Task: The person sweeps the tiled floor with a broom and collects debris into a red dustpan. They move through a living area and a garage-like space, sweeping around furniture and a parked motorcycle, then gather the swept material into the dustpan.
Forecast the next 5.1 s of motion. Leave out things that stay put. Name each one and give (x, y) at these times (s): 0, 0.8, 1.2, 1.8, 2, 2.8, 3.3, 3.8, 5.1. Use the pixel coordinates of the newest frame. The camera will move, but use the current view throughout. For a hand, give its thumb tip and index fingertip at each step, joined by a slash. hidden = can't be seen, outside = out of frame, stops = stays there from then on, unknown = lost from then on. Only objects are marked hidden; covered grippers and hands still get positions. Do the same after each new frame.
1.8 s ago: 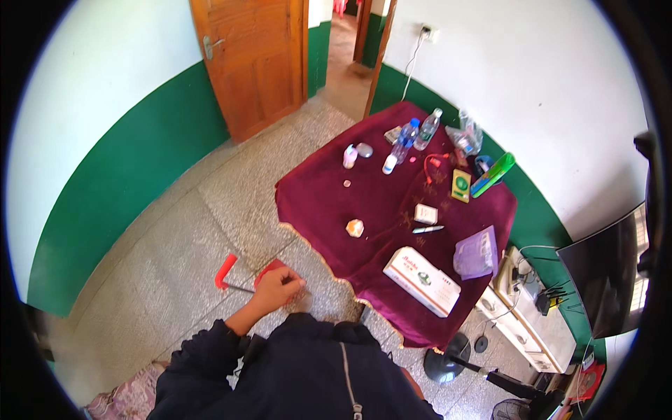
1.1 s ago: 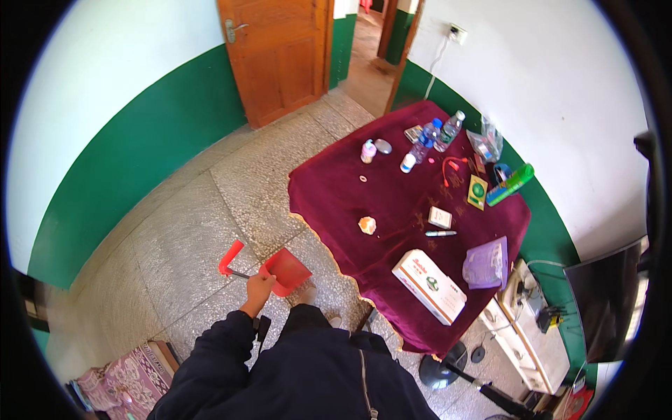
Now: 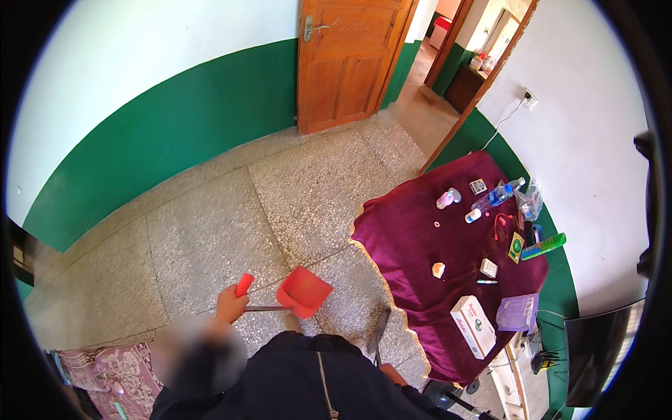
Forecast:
red long-handled dustpan: (303, 292) (241, 206) (268, 126) (300, 86) (301, 83) (288, 82) (277, 89) (246, 113) (164, 153)
broom with gray metal handle: (381, 325) (346, 240) (329, 171) (368, 168) (332, 156) (343, 146) (286, 145) (347, 144) (268, 139)
left hand: (246, 298)/(243, 296) (201, 265)/(198, 260) (222, 195)/(220, 194) (266, 141)/(265, 139) (272, 133)/(272, 131) (258, 135)/(257, 135) (252, 145)/(250, 144) (226, 179)/(219, 181) (188, 203)/(187, 212)
right hand: (372, 378)/(375, 376) (351, 294)/(351, 295) (350, 238)/(349, 235) (352, 206)/(355, 207) (327, 199)/(331, 201) (341, 190)/(344, 192) (330, 177)/(326, 180) (366, 178)/(365, 179) (304, 145)/(307, 149)

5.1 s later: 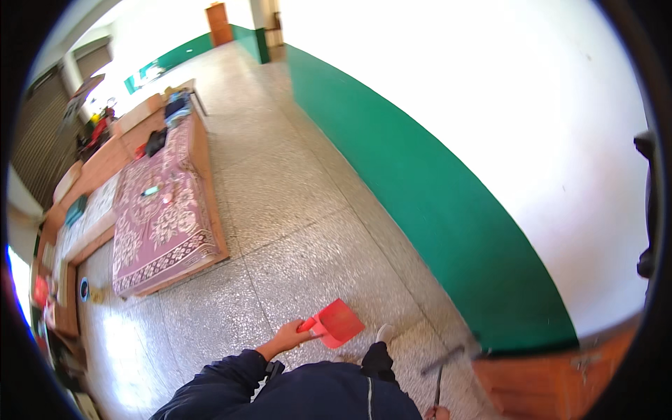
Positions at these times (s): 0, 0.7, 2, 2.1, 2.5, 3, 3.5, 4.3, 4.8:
red long-handled dustpan: (337, 323) (329, 292) (308, 256) (308, 257) (305, 257) (299, 234) (287, 212) (276, 167) (279, 143)
broom with gray metal handle: (442, 361) (453, 310) (380, 231) (375, 225) (371, 209) (413, 264) (344, 174) (358, 173) (329, 145)
left hand: (311, 334)/(306, 327) (307, 313)/(296, 314) (275, 294)/(269, 295) (274, 294)/(269, 296) (277, 283)/(272, 287) (270, 269)/(266, 271) (259, 243)/(256, 245) (254, 184)/(249, 187) (269, 152)/(266, 153)
right hand: (429, 408)/(426, 411) (438, 309)/(438, 311) (398, 262)/(402, 263) (398, 258)/(401, 258) (408, 265)/(409, 267) (421, 280)/(424, 279) (356, 188)/(359, 188) (369, 191)/(370, 190) (356, 163)/(358, 164)

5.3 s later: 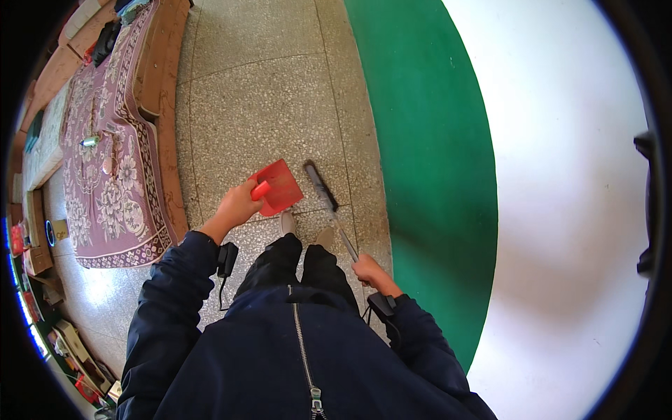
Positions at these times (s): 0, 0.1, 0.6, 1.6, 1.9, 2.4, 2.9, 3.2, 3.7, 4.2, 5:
red long-handled dustpan: (278, 188) (275, 187) (271, 185) (257, 181) (247, 170) (244, 146) (216, 141) (190, 181) (234, 253) (254, 255) (187, 278)
broom with gray metal handle: (321, 187) (308, 182) (347, 176) (374, 263) (367, 186) (336, 33) (262, 154) (277, 244) (263, 192) (272, 70) (218, 243)
left hand: (261, 202)/(255, 192) (263, 198)/(257, 188) (257, 196)/(251, 186) (217, 220)/(207, 218) (215, 221)/(204, 225) (212, 217)/(207, 219) (196, 266)/(196, 267) (238, 333)/(230, 331) (276, 331)/(272, 335) (284, 318)/(287, 320) (242, 339)/(244, 342)
right hand: (356, 267)/(355, 270) (360, 267)/(362, 269) (356, 257)/(359, 258) (384, 293)/(384, 298) (382, 211)/(390, 212) (372, 89)/(375, 91) (350, 141)/(353, 141) (332, 181)/(339, 177) (315, 136)/(315, 138) (330, 64)/(331, 63) (241, 159)/(241, 161)

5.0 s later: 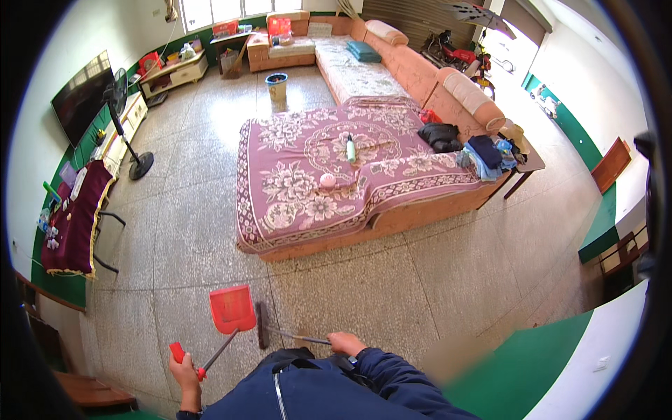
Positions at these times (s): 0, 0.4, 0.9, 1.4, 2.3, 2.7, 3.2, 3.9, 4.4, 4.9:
red long-handled dustpan: (232, 310) (240, 305) (291, 301) (326, 286) (352, 271) (377, 262) (407, 253) (460, 239) (475, 227) (473, 222)
broom with gray metal handle: (262, 325) (287, 304) (422, 293) (397, 258) (456, 278) (466, 270) (431, 229) (503, 270) (511, 267) (474, 210)
left hand: (187, 354)/(185, 355) (207, 339)/(204, 340) (251, 322)/(248, 323) (269, 313)/(267, 314) (306, 268)/(300, 267) (330, 257)/(324, 255) (370, 254)/(366, 252) (434, 230)/(430, 228) (454, 214)/(448, 212) (457, 215)/(450, 213)
right hand: (336, 346)/(334, 344) (354, 324)/(355, 324) (448, 336)/(452, 334) (444, 322)/(443, 322) (462, 327)/(460, 330) (462, 335)/(462, 333) (462, 272)/(460, 275) (502, 320)/(501, 321) (502, 320)/(502, 319) (500, 259)/(498, 258)

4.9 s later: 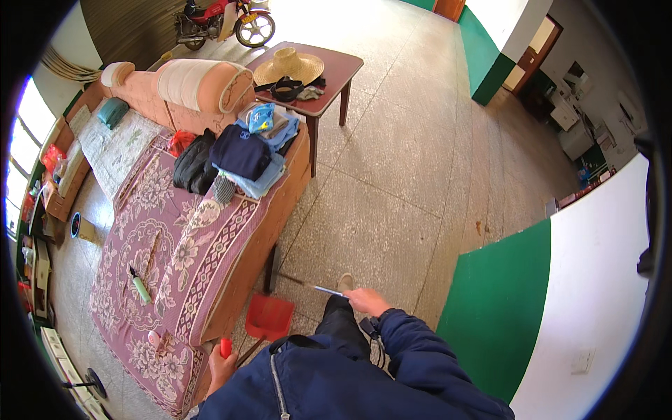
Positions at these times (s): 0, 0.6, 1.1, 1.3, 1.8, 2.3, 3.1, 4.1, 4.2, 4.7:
red long-handled dustpan: (269, 318) (311, 264) (352, 231) (368, 230) (396, 252) (410, 279) (431, 261) (437, 205) (436, 203) (443, 181)
broom with gray metal handle: (271, 270) (350, 190) (414, 261) (418, 304) (397, 373) outside (463, 321) (419, 345) (432, 322) (482, 242)
left hand: (235, 353)/(228, 353) (258, 318)/(253, 319) (296, 250)/(290, 248) (320, 231)/(315, 227) (350, 224)/(349, 220) (365, 234)/(364, 231) (382, 232)/(379, 229) (403, 181)/(401, 180) (400, 176)/(398, 175) (412, 158)/(411, 156)
right hand: (353, 301)/(350, 297) (395, 237)/(394, 240) (424, 350)/(424, 343) (398, 382)/(401, 378) (328, 411)/(326, 411) outside (433, 330)/(435, 332) (412, 352)/(414, 354) (425, 332)/(428, 334) (468, 254)/(471, 255)

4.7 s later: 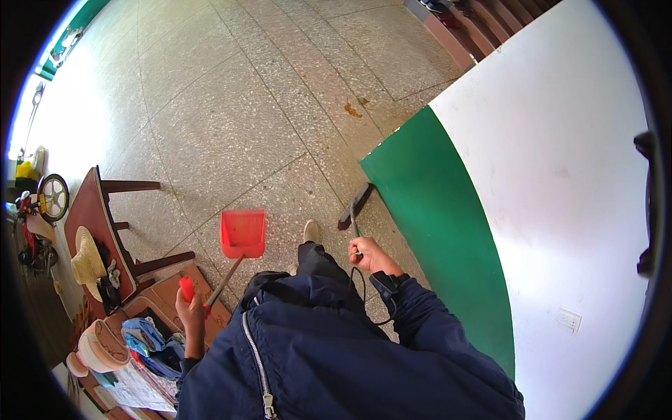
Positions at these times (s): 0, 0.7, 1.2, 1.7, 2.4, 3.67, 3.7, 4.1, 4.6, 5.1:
red long-handled dustpan: (243, 234) (259, 185) (254, 183) (251, 182) (247, 179) (231, 181) (227, 181) (198, 186) (185, 183) (214, 137)
broom with gray metal handle: (355, 207) (354, 189) (326, 163) (281, 165) (289, 157) (339, 207) (341, 215) (298, 186) (291, 117) (322, 124)
left hand: (196, 289)/(193, 288) (222, 220)/(217, 213) (238, 198)/(234, 192) (240, 197)/(238, 188) (239, 193)/(236, 185) (191, 211)/(186, 209) (187, 212)/(183, 210) (158, 222)/(155, 222) (150, 210)/(147, 210) (154, 173)/(152, 170)
right hand: (350, 243)/(354, 245) (368, 264)/(369, 261) (357, 254)/(357, 251) (323, 240)/(325, 239) (314, 229)/(316, 221) (358, 291)/(359, 297) (356, 289)/(357, 295) (301, 232)/(303, 239) (301, 201)/(303, 208) (311, 166)/(312, 169)

